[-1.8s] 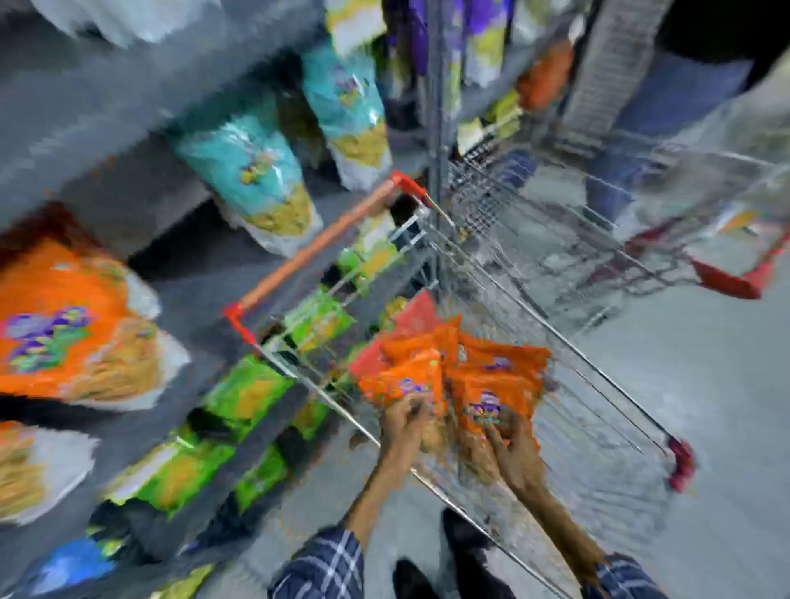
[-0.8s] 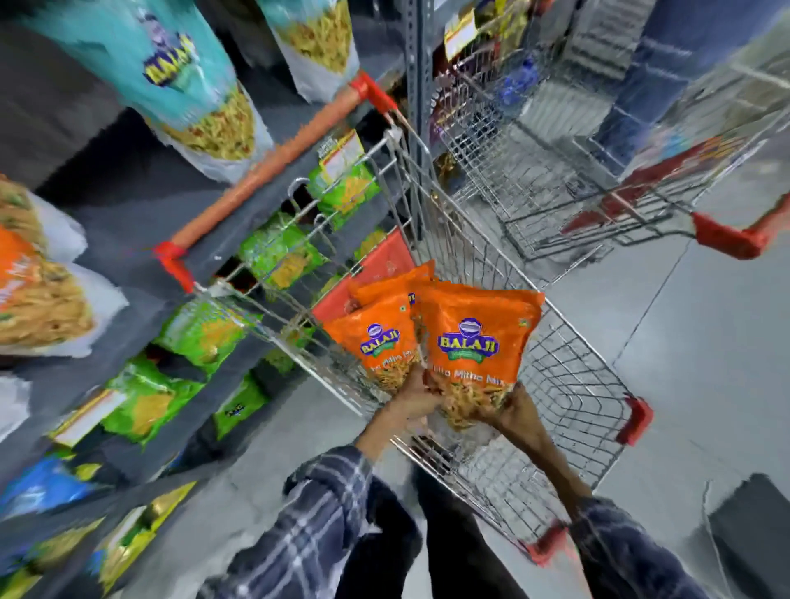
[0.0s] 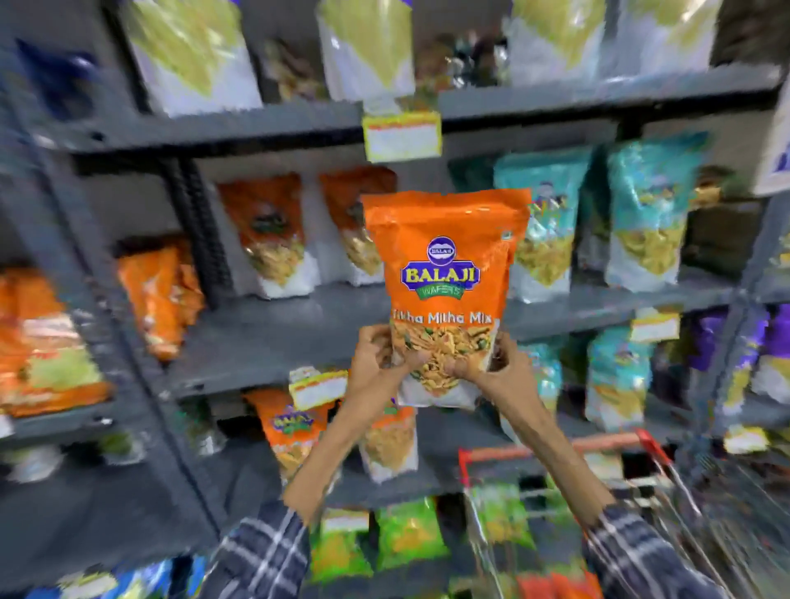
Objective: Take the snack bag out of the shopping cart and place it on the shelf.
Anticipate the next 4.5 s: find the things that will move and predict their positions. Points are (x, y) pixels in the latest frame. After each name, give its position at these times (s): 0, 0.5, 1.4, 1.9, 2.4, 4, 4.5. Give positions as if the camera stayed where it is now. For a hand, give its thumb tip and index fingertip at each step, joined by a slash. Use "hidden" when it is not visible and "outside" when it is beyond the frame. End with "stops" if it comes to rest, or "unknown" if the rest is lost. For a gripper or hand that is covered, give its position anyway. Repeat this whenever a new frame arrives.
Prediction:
orange Balaji snack bag: (442, 294) (284, 258) (240, 246) stops
orange Balaji snack bag: outside outside outside outside outside (363, 253) (339, 247)
left hand: (426, 361)/(399, 336) (277, 301)/(261, 290) (256, 316)/(247, 301) (561, 595)/(556, 576) outside (369, 291)/(337, 272) (347, 290)/(305, 270)
right hand: (448, 368)/(466, 341) (291, 305)/(314, 295) (308, 321)/(321, 315) outside outside (380, 288)/(385, 282) (363, 281)/(380, 270)

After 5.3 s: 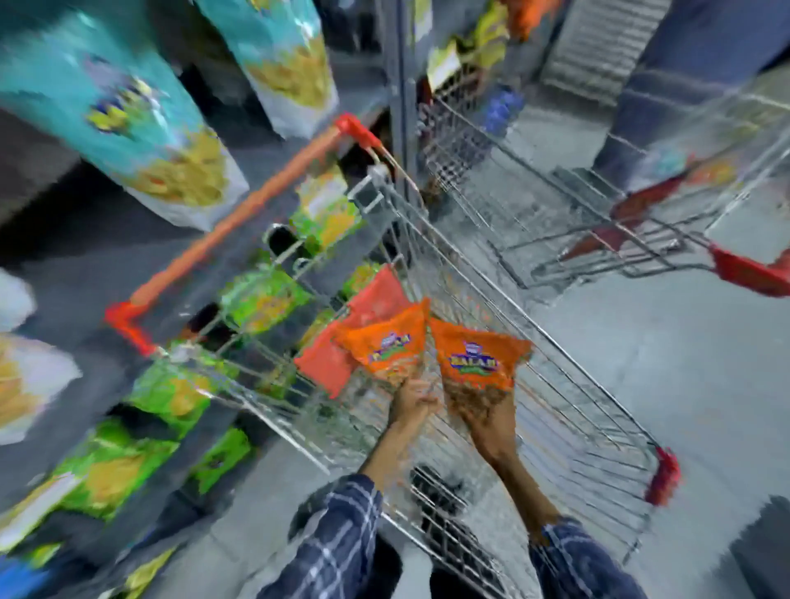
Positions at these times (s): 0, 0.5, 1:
orange Balaji snack bag: (476, 368) (482, 375) (355, 317)
left hand: (435, 414)/(437, 392) (458, 403)/(459, 373) (322, 389)/(312, 355)
right hand: (456, 416)/(463, 427) (474, 414)/(502, 393) (357, 409)/(390, 354)

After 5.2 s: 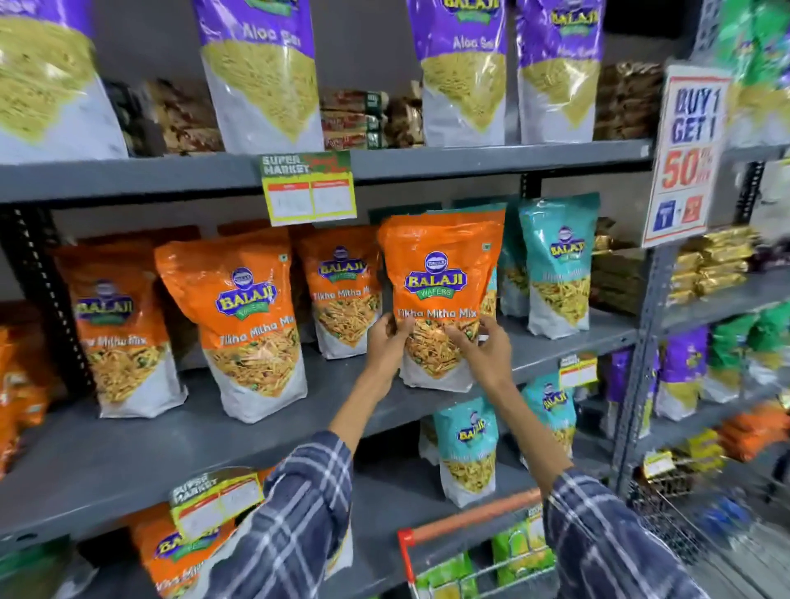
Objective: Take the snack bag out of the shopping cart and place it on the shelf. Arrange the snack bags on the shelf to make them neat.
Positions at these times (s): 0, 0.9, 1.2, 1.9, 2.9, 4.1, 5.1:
orange Balaji snack bag: (120, 330) (120, 330) (120, 330) (136, 327) (132, 245) stops
orange Balaji snack bag: (242, 324) (242, 324) (242, 324) (242, 324) (242, 324) (151, 344) (119, 354)
left hand: (413, 315)/(413, 314) (288, 394)/(289, 378) (120, 382)/(125, 365) (108, 400)/(107, 376) (159, 397)/(145, 380) (117, 428)/(115, 393) (272, 341)/(264, 327)
right hand: (447, 327)/(456, 322) (348, 390)/(365, 377) (178, 388)/(192, 375) (122, 398)/(152, 368) (223, 397)/(219, 408) (164, 417)/(197, 386) (324, 336)/(351, 321)

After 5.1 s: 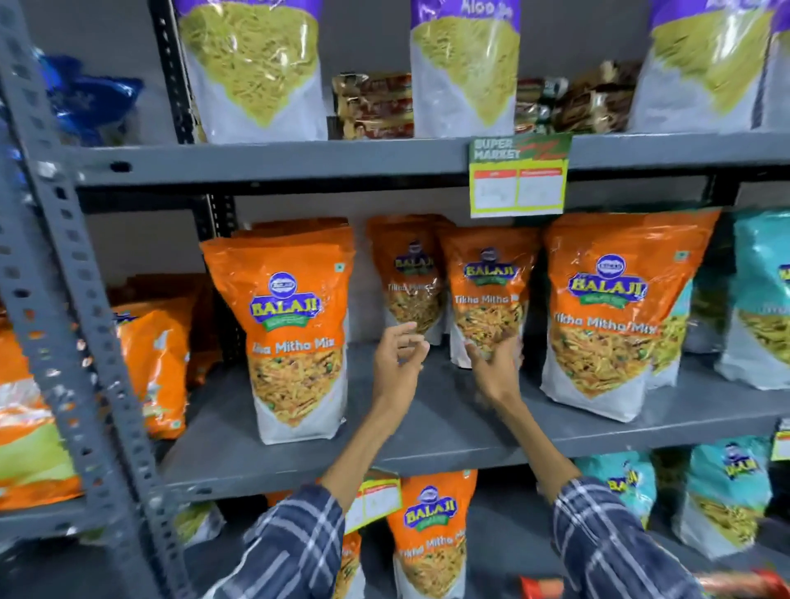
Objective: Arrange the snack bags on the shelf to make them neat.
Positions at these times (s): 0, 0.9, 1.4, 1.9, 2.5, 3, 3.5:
orange Balaji snack bag: (489, 294) (448, 299) (427, 298) (416, 294) stops
orange Balaji snack bag: (611, 315) (611, 315) (611, 315) (611, 315) (532, 313) (454, 322) (451, 317)
left hand: (425, 341)/(418, 326) (425, 353)/(416, 334) (411, 354)/(386, 338) (544, 351)/(524, 330) (528, 365)/(502, 345) (451, 375)/(419, 361) (430, 383)/(404, 352)
right hand: (469, 343)/(496, 331) (456, 342)/(468, 328) (445, 355)/(463, 334) (616, 337)/(649, 330) (561, 354)/(574, 337) (474, 364)/(481, 347) (471, 382)/(498, 348)

